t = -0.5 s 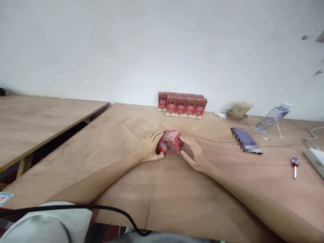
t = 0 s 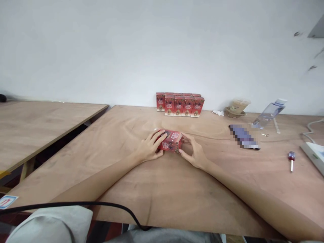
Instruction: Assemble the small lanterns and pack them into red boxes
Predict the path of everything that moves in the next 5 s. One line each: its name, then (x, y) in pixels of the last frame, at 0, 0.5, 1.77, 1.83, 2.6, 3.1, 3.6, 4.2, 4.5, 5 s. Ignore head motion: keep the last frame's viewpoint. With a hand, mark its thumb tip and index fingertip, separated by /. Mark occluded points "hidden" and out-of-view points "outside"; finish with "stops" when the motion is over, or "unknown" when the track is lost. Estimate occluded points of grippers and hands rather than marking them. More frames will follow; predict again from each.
red lantern box: (170, 141) (172, 145) (166, 138) (166, 139) (172, 141) (163, 132) (147, 120) (154, 129) stops
small white lantern: hidden hidden hidden hidden hidden (188, 126) (203, 136) stops
left hand: (161, 149)/(167, 134) (164, 153)/(170, 140) (163, 146)/(161, 132) (163, 146)/(162, 132) (163, 148)/(170, 143) (161, 141)/(159, 128) (139, 123)/(147, 122) (156, 134)/(156, 134) (156, 134)/(155, 133) (155, 132)/(155, 131)
right hand: (180, 151)/(181, 135) (185, 155)/(182, 140) (188, 144)/(182, 137) (187, 144)/(183, 136) (183, 144)/(182, 145) (204, 123)/(204, 126) (207, 124)/(207, 126) (170, 138)/(174, 134) (164, 138)/(169, 136) (165, 139)/(172, 137)

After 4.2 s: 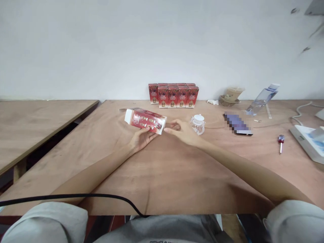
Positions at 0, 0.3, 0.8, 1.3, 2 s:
right hand: (165, 130)/(169, 126) (159, 130)/(164, 128) (160, 131)/(167, 129) (163, 133)/(165, 120) (164, 138)/(159, 127)

